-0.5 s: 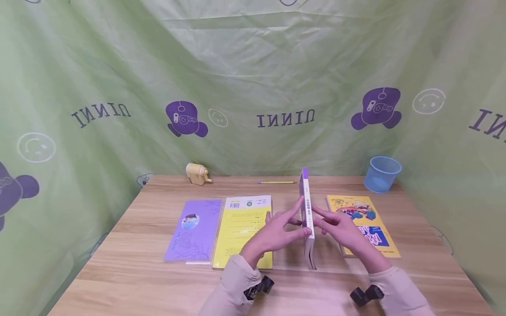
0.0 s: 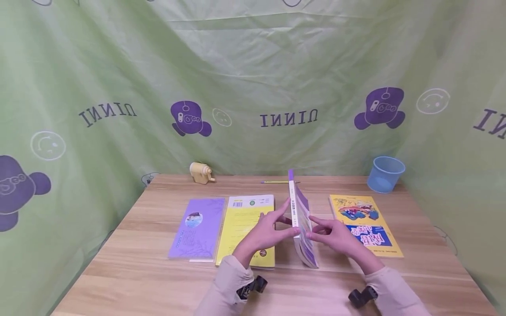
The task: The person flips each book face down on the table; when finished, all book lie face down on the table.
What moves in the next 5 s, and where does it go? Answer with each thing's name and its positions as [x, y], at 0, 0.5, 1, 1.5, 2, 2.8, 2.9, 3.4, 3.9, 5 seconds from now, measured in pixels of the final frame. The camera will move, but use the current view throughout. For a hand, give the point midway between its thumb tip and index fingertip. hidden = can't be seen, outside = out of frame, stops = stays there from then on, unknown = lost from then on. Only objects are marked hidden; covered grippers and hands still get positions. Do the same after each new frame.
left hand: [296, 213] [289, 215] [284, 224] [288, 241] [285, 254] [284, 254] [285, 253] [292, 237] [331, 238] [349, 251]
right hand: [308, 227] [305, 233] [310, 237] [320, 239] [322, 238] [321, 238] [322, 236] [351, 220] [388, 229] [386, 230]

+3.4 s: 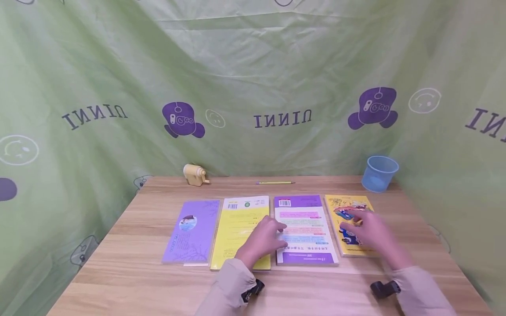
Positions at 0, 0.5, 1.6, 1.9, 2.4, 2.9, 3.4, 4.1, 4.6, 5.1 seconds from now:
orange-yellow cartoon book: [357, 225] [357, 225] [357, 225] [358, 224] [360, 222] [365, 218] [364, 216] [364, 217] [357, 218] [352, 223]
left hand: [287, 238] [327, 238] [344, 251] [345, 252] [346, 253] [352, 255] [372, 231] [367, 218] [357, 216] [347, 231]
right hand: [346, 220] [383, 228] [380, 230] [381, 231] [385, 222] [393, 210] [377, 211] [373, 222] [366, 226] [362, 228]

